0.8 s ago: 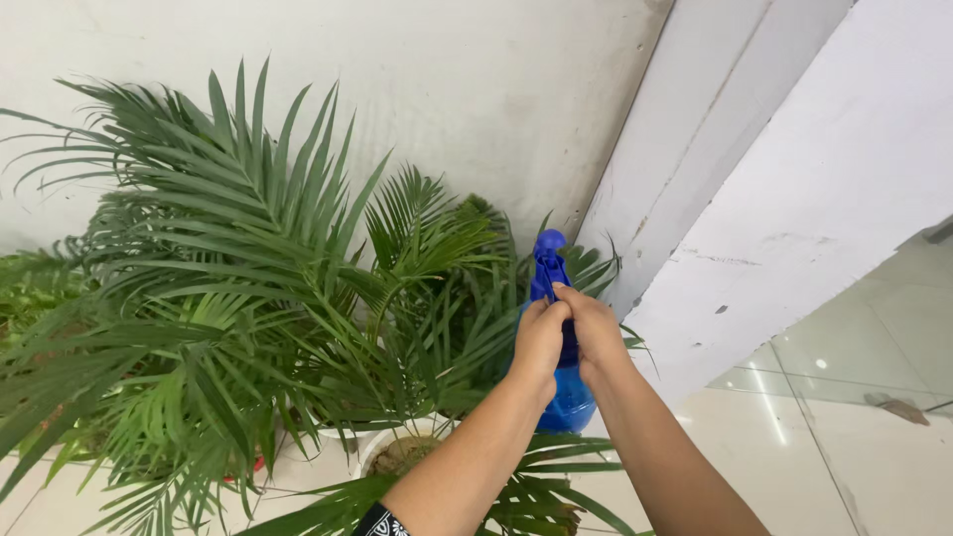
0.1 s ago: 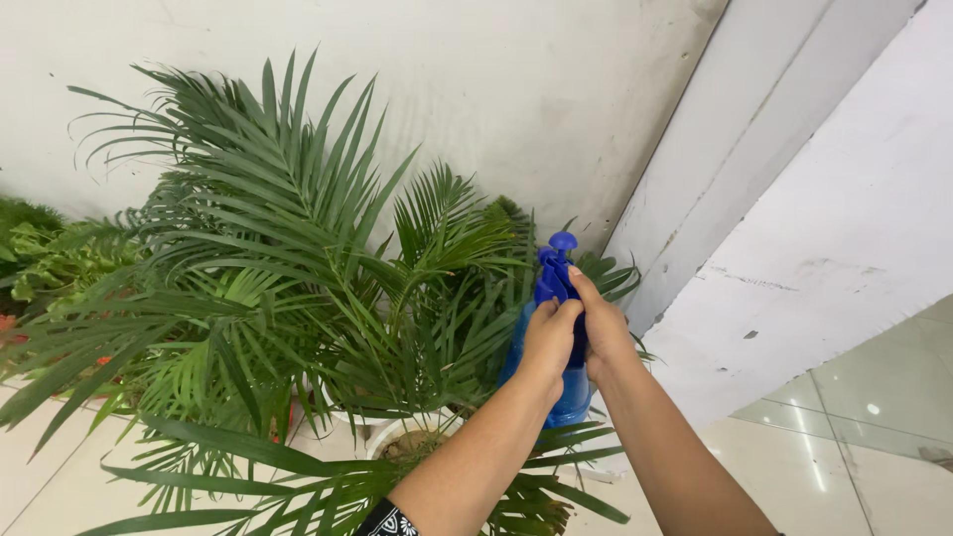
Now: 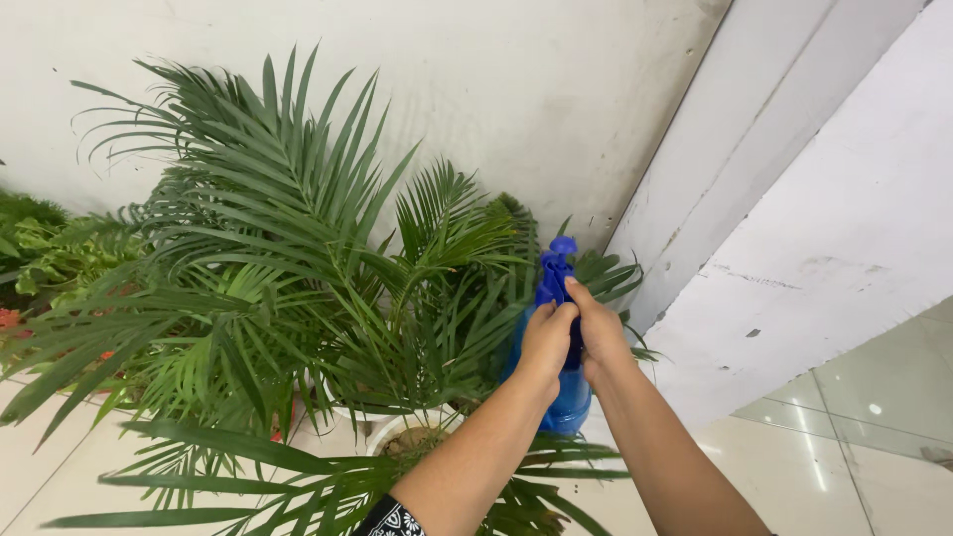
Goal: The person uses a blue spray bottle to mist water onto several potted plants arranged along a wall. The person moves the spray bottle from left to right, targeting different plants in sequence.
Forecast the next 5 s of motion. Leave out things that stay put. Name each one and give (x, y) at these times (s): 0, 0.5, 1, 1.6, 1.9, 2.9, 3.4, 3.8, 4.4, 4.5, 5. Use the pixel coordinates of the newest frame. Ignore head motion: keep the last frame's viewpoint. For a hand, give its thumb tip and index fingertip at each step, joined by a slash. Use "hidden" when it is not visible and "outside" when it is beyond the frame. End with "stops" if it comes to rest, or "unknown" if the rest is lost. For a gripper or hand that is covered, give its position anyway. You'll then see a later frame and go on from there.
blue spray bottle: (566, 351) (554, 398) (564, 416) (581, 376) (571, 352) (511, 293) (489, 294) (484, 305) (480, 306) (484, 311) (494, 311)
left hand: (569, 307)/(578, 311) (561, 349)/(565, 351) (572, 372)/(572, 371) (582, 329)/(588, 331) (578, 305)/(585, 311) (529, 254)/(525, 255) (499, 252)/(503, 258) (490, 259)/(494, 258) (486, 257)/(492, 263) (483, 257)/(489, 260) (503, 244)/(497, 242)
right hand: (571, 285)/(562, 297) (560, 330)/(548, 343) (569, 351)/(561, 362) (579, 309)/(573, 327) (582, 274)/(568, 297) (526, 222)/(514, 240) (494, 226)/(484, 249) (491, 244)/(481, 249) (487, 232)/(477, 266) (498, 255)/(486, 265) (522, 244)/(498, 264)

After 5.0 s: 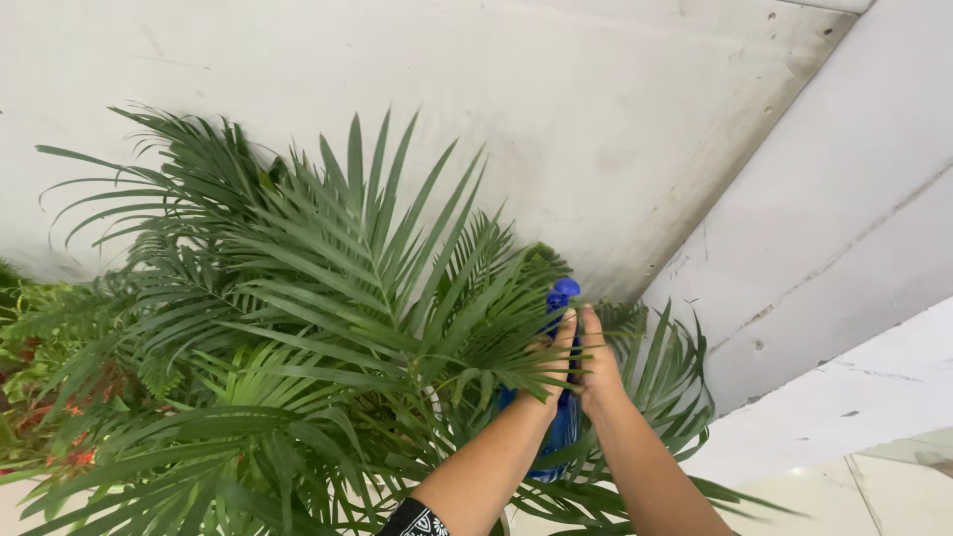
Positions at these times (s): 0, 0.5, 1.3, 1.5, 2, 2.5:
blue spray bottle: (560, 389) (578, 408) (619, 420) (617, 434) (609, 420) (614, 425)
left hand: (572, 315)/(558, 304) (600, 350)/(597, 375) (628, 362)/(631, 375) (624, 365)/(627, 396) (610, 346)/(621, 379) (593, 338)/(619, 362)
right hand: (590, 308)/(557, 326) (588, 339)/(583, 363) (607, 353)/(615, 380) (607, 357)/(619, 396) (626, 337)/(609, 376) (608, 340)/(605, 376)

